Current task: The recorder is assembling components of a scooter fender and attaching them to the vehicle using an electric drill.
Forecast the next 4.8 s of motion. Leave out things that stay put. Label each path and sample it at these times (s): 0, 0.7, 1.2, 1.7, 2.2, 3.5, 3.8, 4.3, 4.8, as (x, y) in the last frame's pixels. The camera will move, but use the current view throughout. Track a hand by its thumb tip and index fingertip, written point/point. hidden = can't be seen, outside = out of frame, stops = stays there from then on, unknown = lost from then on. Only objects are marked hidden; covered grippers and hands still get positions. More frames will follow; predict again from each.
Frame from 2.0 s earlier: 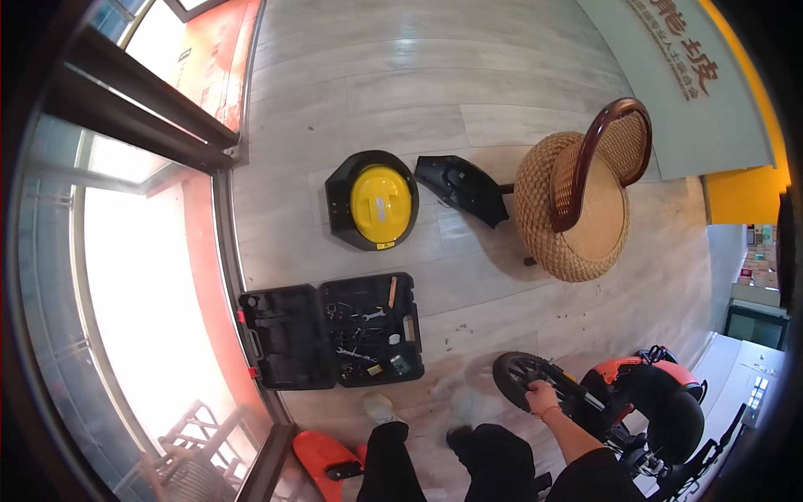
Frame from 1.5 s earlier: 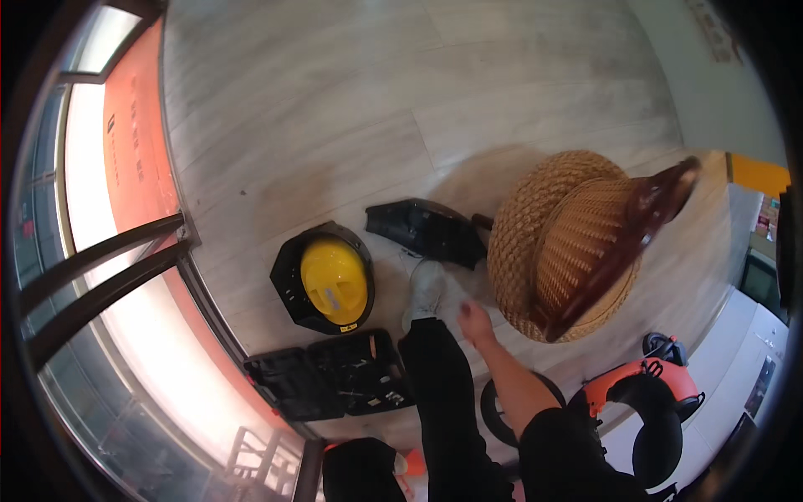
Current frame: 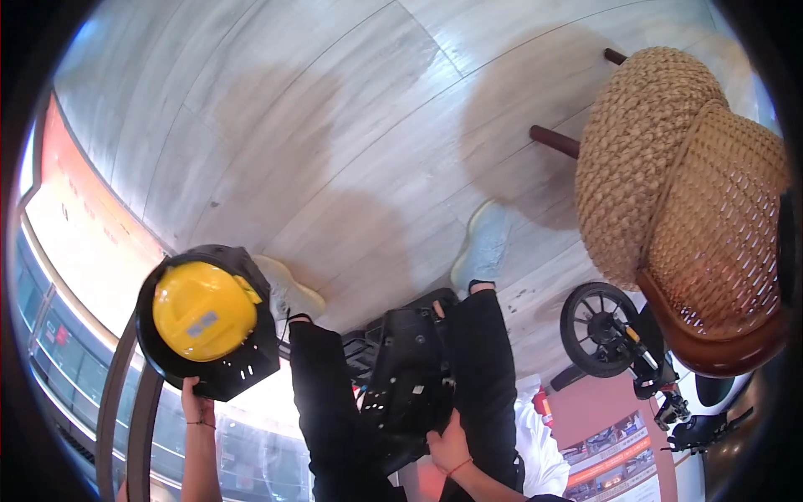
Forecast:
black storage tub with yellow helmet: (207, 321) (267, 227) (299, 231) (389, 226) stops
black molded plastic panel: (408, 383) (406, 238) (404, 239) (577, 228) stops
round wicker chair: (678, 201) (678, 201) (678, 201) (678, 201) (689, 176) (690, 115) (689, 46) outside (668, 7)
left hand: (195, 376)/(198, 367) (250, 291)/(251, 287) (283, 284)/(287, 281) (364, 222)/(352, 159) unknown
right hand: (432, 430)/(447, 403) (434, 277)/(453, 256) (411, 272)/(430, 260) (534, 272)/(530, 263) (620, 284)/(594, 275) (647, 189)/(625, 216) (675, 109)/(650, 149) (677, 35)/(659, 78) (668, 83)/(653, 114)

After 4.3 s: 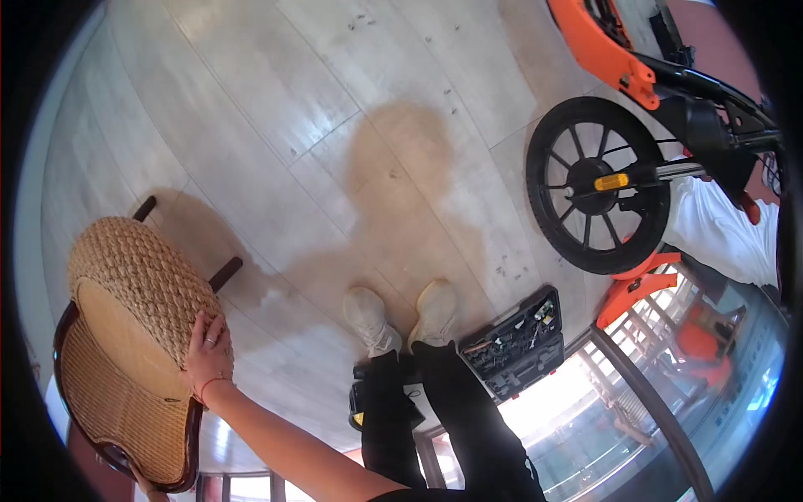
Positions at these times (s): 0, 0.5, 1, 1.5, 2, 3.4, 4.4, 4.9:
round wicker chair: (141, 341) (168, 352) (196, 388) (238, 419) (257, 424) (254, 396) (262, 396) (262, 396)
left hand: (126, 460)/(140, 456) (166, 469)/(178, 457) outside/(238, 492) outside outside (340, 485)/(343, 471) outside (139, 358)/(132, 223)
right hand: (184, 368)/(206, 311) (218, 363)/(235, 295) (229, 377)/(230, 312) (269, 401)/(247, 343) (216, 369)/(214, 312) (276, 303)/(290, 301) (480, 184)/(480, 192) (442, 71)/(444, 71)

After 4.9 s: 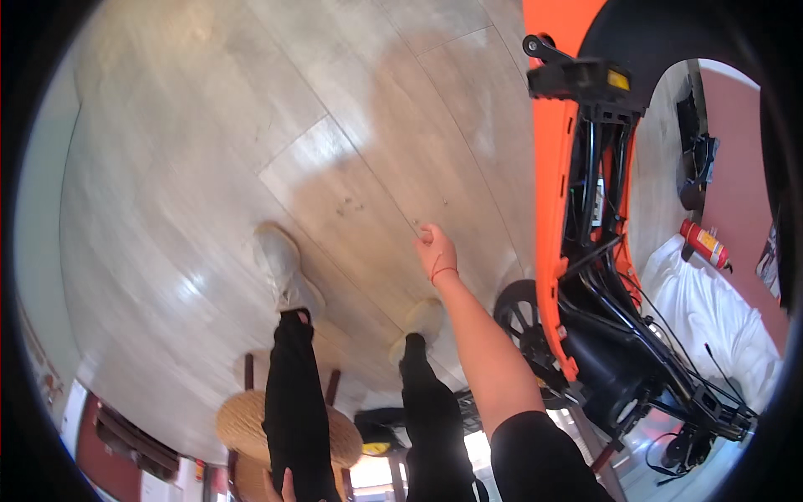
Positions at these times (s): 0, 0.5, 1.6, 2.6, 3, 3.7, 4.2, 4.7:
left hand: outside/(287, 479) (257, 472)/(252, 457) unknown
right hand: (416, 241)/(420, 233) (397, 248)/(401, 246) (376, 237)/(373, 229) (392, 300)/(389, 295) (402, 298)/(398, 301) (412, 256)/(411, 266) (427, 202)/(434, 201) (409, 219)/(405, 224)

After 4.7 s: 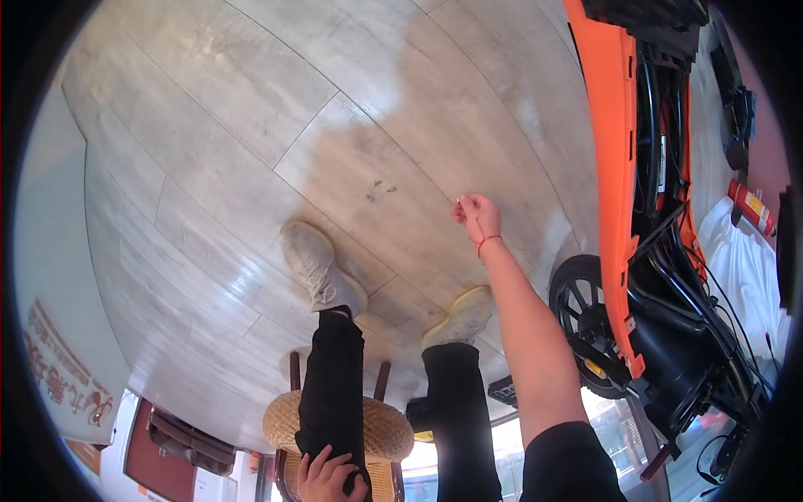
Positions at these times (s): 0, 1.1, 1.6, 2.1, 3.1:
right hand: (460, 195)/(456, 200) (455, 205)/(449, 207) (444, 281)/(450, 282) (183, 135)/(199, 129) unknown

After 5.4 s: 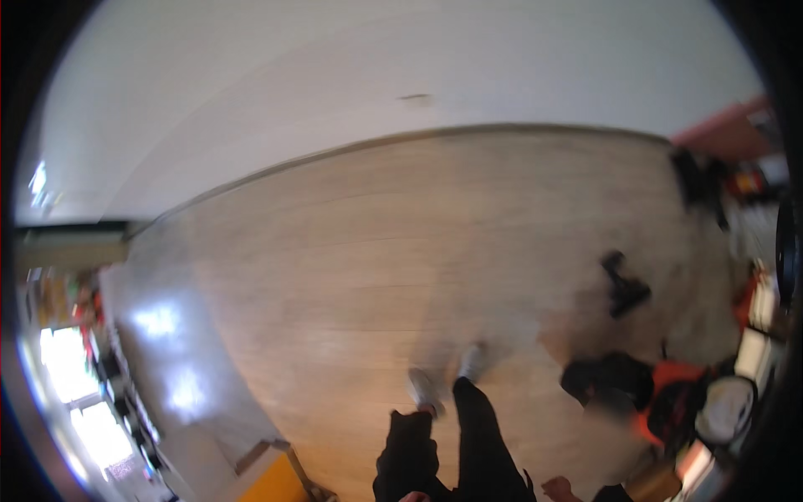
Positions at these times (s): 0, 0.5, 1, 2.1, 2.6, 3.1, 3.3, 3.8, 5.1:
small silver bolt: hidden hidden hidden hidden hidden hidden (637, 261) (653, 264) hidden
left hand: (428, 501)/(426, 499) (422, 434)/(421, 431) (519, 338)/(512, 337) (704, 225)/(702, 225) (636, 245)/(637, 249) (630, 253)/(630, 257) (639, 260)/(637, 260) (656, 264)/(652, 267) (645, 258)/(641, 259)
right hand: (542, 487)/(543, 490) (469, 501)/(462, 501) (477, 407)/(469, 408) (610, 305)/(607, 302) (624, 274)/(622, 274) (625, 276)/(622, 278) (623, 277)/(620, 277) (634, 264)/(632, 266) (638, 262)/(635, 262)

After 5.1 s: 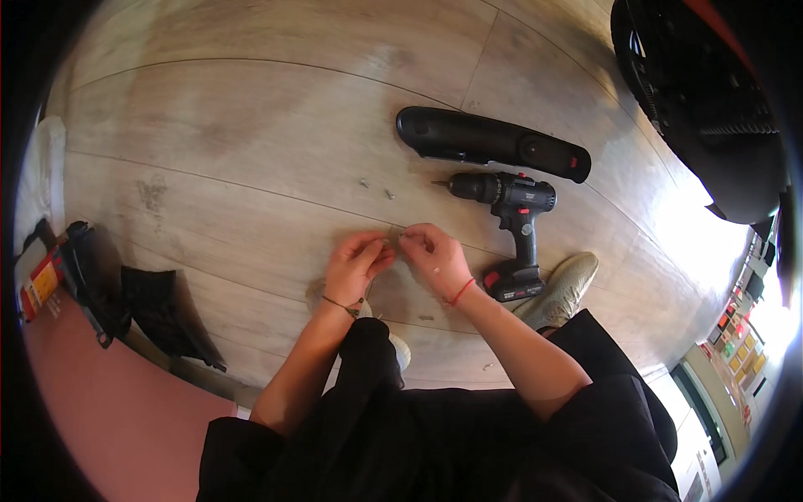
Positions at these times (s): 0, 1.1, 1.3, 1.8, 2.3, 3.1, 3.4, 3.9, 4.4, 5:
long black cover with orange insert: (494, 142) (494, 142) (494, 142) (494, 142) (494, 142) (427, 129) (362, 157) (324, 184) (334, 181) (271, 193)
left hand: (376, 242)/(382, 234) (376, 235)/(376, 226) (382, 231)/(377, 220) (406, 231)/(407, 221) (403, 211)/(410, 208) (445, 143)/(478, 136) (360, 156)/(411, 134) (348, 199)/(420, 152) (355, 191)/(400, 132) (331, 218)/(325, 166)
right hand: (408, 242)/(410, 234) (413, 239)/(413, 231) (411, 239)/(414, 233) (412, 230)/(408, 232) (531, 132)/(535, 107) (496, 168)/(516, 111) (492, 251)/(526, 206) (400, 227)/(416, 187) (408, 208)/(414, 184) (413, 229)/(415, 192)

